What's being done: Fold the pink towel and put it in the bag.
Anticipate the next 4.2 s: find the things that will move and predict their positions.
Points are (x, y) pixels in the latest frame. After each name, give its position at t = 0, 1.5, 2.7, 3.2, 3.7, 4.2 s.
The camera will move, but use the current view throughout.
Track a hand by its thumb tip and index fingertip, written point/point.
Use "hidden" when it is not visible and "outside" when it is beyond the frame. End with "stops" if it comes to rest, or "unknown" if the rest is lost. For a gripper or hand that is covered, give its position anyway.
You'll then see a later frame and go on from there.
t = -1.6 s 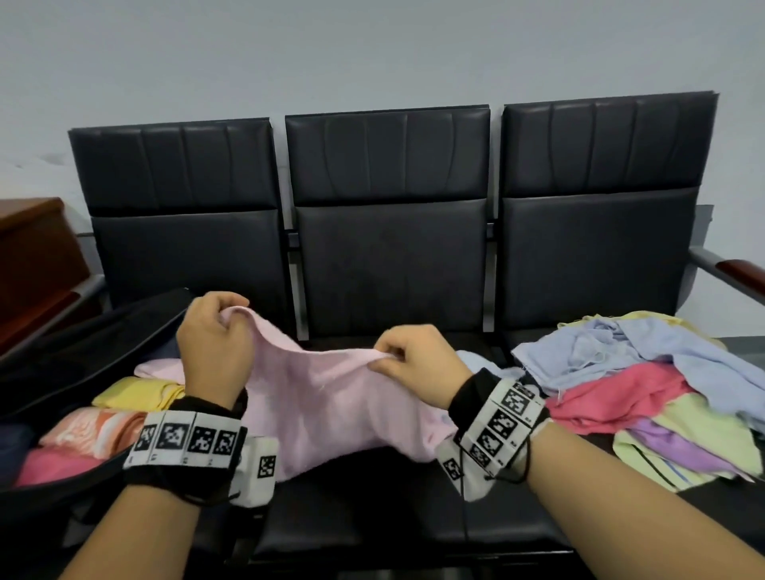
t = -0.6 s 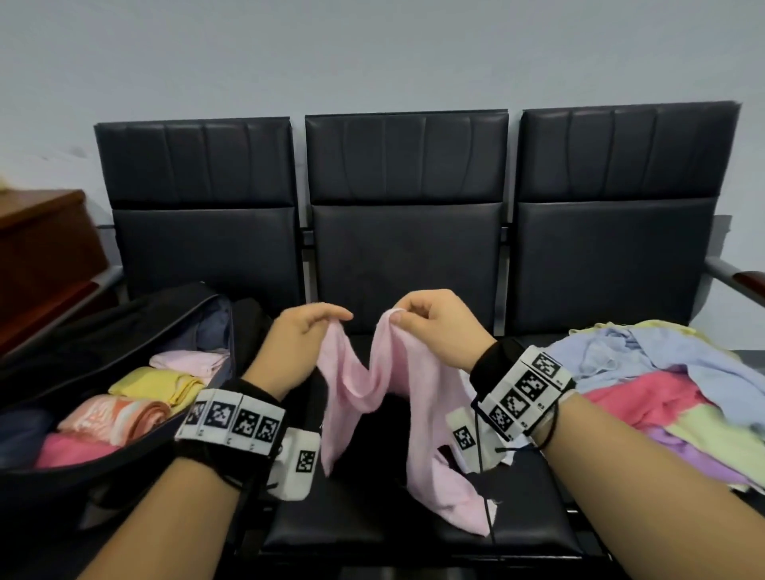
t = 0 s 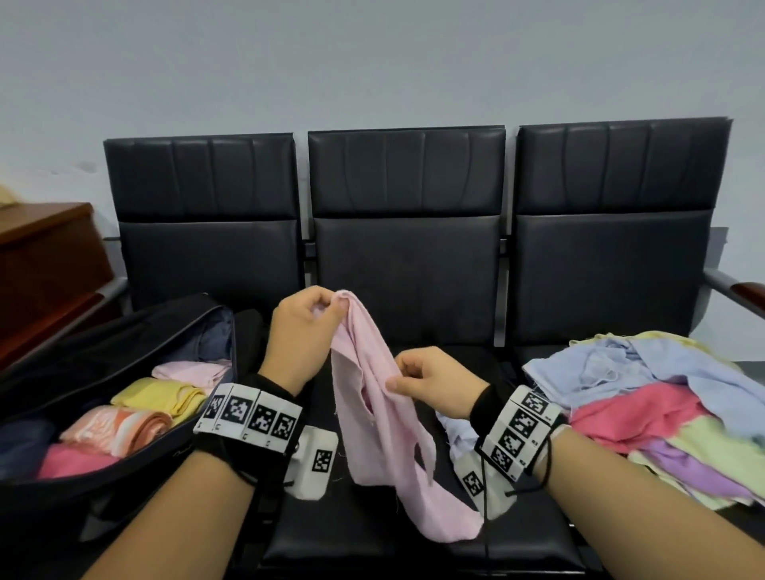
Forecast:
light pink towel: (382, 425) (370, 425) (327, 390) (331, 381) (337, 379) (356, 324)
left hand: (340, 298)/(345, 310) (372, 341)/(376, 342) (266, 282)/(280, 274) (208, 299)/(223, 292) (216, 305)/(230, 302) (249, 273)/(258, 270)
right hand: (386, 384)/(398, 388) (364, 348)/(375, 357) (401, 425)/(418, 416) (439, 320)/(437, 325) (438, 312)/(432, 298) (446, 263)/(443, 262)

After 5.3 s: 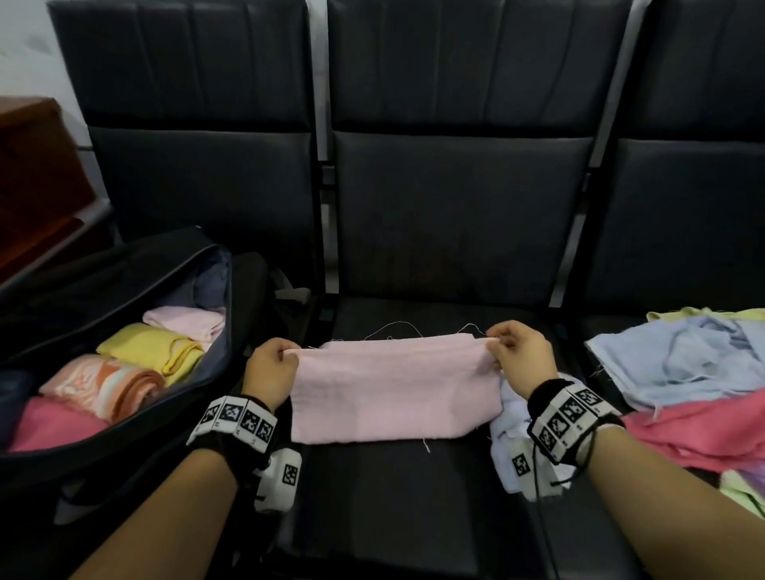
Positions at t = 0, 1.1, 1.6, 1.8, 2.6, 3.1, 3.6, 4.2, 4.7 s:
light pink towel: (392, 389) (404, 371) (363, 380) (367, 379) (369, 369) (374, 368) (377, 371) (367, 371) (215, 408)
left hand: (288, 356)/(298, 353) (327, 390)/(335, 378) (344, 355)/(359, 370) (356, 381)/(357, 374) (378, 419)/(375, 408) (351, 390)/(356, 379) (355, 372)/(349, 374) (349, 383)/(344, 367) (284, 376)/(281, 346)
right hand: (491, 342)/(488, 338) (479, 346)/(480, 336) (367, 355)/(365, 339) (384, 374)/(377, 357) (397, 418)/(376, 405) (408, 417)/(391, 393) (406, 366)/(411, 355) (392, 363)/(397, 348) (250, 340)/(249, 301)

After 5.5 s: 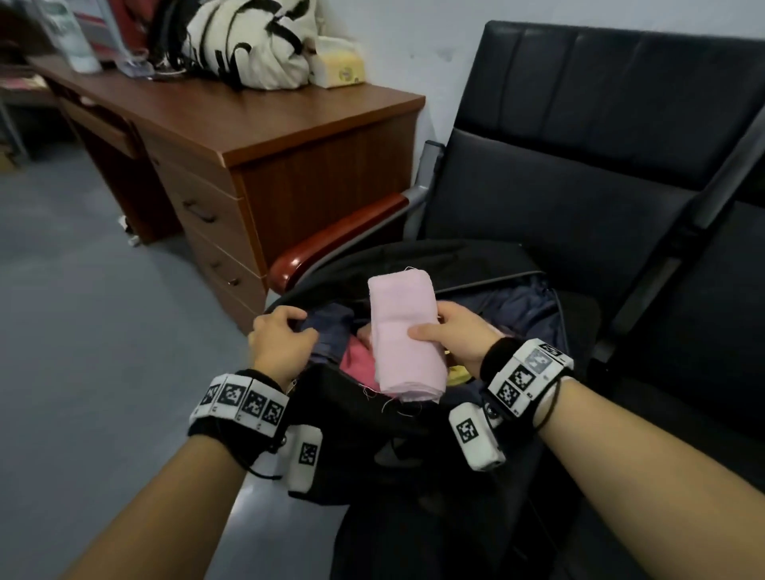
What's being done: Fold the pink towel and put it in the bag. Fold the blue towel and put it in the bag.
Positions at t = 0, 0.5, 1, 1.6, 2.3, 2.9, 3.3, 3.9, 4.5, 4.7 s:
light pink towel: (404, 335) (385, 329) (357, 350) (322, 378) (316, 357) (322, 363) stops
black duffel bag: (418, 365) (421, 364) (422, 358) (419, 363) (426, 371) (363, 325) stops
left hand: (311, 334)/(306, 320) (299, 332)/(302, 350) (250, 298)/(260, 285) (261, 287)/(277, 273) (270, 282)/(281, 273) (481, 346)/(476, 313) outside outside outside outside
right hand: (409, 333)/(408, 318) (382, 324)/(392, 310) (352, 344)/(358, 327) (317, 380)/(314, 349) (313, 371)/(312, 359) (547, 387)/(535, 348) outside outside outside outside

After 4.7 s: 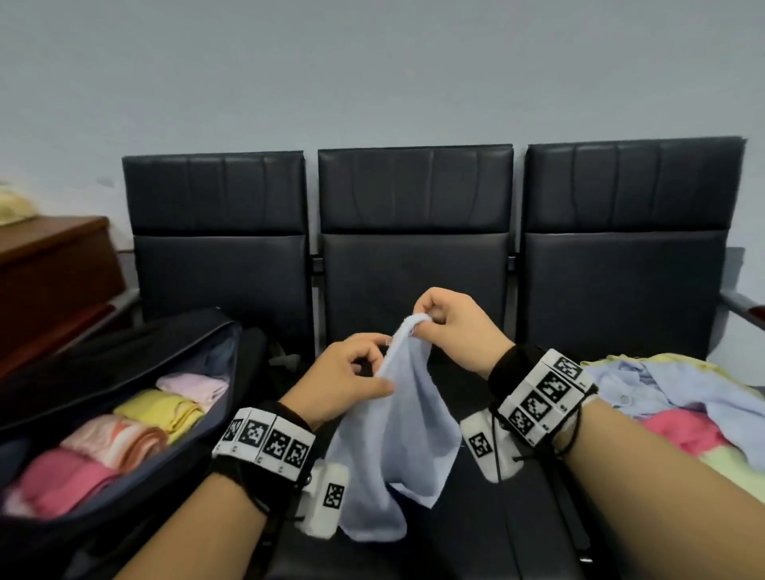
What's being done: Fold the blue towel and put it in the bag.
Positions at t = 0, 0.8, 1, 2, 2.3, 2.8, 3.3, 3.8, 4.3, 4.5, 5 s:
light blue towel: (394, 437) (359, 461) (354, 451) (366, 415) (362, 414) (377, 422) (373, 435) (352, 407) (364, 431) (375, 455) (367, 459)
left hand: (394, 386)/(379, 380) (340, 395)/(326, 393) (336, 374)/(322, 371) (321, 408)/(310, 404) (289, 399)/(277, 402) (343, 359)/(347, 339) (336, 351)/(345, 354) (244, 329)/(255, 324) (338, 342)/(351, 335) (358, 372)/(369, 347) (350, 387)/(354, 374)
right hand: (416, 327)/(418, 325) (378, 380)/(375, 375) (384, 365)/(372, 357) (426, 297)/(428, 301) (464, 297)/(470, 298) (380, 355)/(391, 371) (386, 404)/(413, 405) (442, 396)/(445, 402) (403, 358)/(375, 351) (383, 378)/(377, 381) (371, 384)/(375, 389)

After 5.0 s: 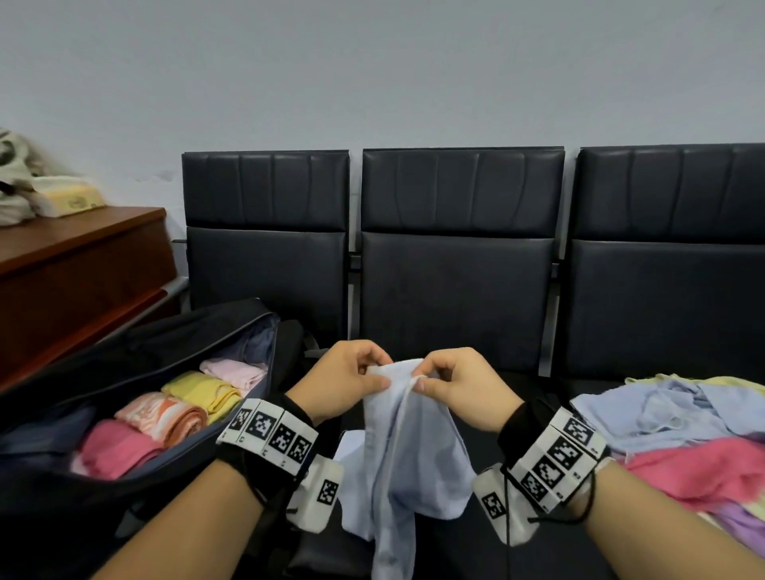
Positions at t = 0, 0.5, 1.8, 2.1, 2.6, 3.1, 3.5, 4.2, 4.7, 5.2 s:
light blue towel: (404, 454) (406, 453) (355, 401) (368, 392) (398, 388) (407, 414) (417, 348) (425, 475) (422, 454) (424, 461)
left hand: (388, 382)/(393, 369) (407, 366)/(409, 370) (273, 281)/(284, 276) (256, 290)/(266, 286) (258, 285)/(270, 283) (289, 308)/(298, 309) (300, 294)/(306, 291) (316, 455)/(325, 454) (334, 398)/(336, 394) (335, 456)/(341, 450)
right hand: (410, 381)/(414, 386) (400, 369)/(405, 380) (460, 415)/(468, 412) (491, 351)/(492, 355) (516, 322)/(514, 323) (521, 317)/(517, 306) (544, 302)/(536, 297) (526, 465)/(524, 465) (505, 410)/(505, 406) (506, 461)/(508, 459)

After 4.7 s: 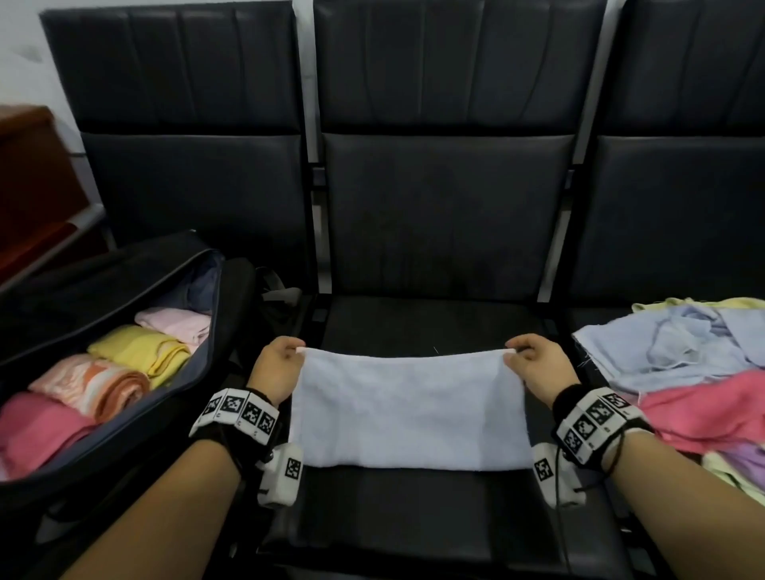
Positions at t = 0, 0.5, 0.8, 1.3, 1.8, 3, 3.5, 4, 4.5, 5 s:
light blue towel: (409, 410) (411, 414) (420, 416) (378, 419) (376, 417) (375, 403) (391, 415) (377, 396) (311, 387) (185, 316)
left hand: (300, 353)/(303, 346) (308, 416)/(316, 407) (329, 409)/(337, 400) (354, 404)/(358, 403) (331, 435)/(329, 404) (349, 429)/(347, 432) (349, 403)/(345, 394) (356, 406)/(342, 361) (323, 380)/(321, 319) (169, 298)/(176, 290)
right hand: (506, 355)/(505, 350) (503, 408)/(506, 406) (496, 384)/(490, 379) (392, 395)/(386, 381) (409, 446)/(394, 436) (415, 419)/(404, 416) (427, 404)/(439, 389) (395, 376)/(395, 349) (295, 330)/(292, 287) (180, 307)/(189, 291)

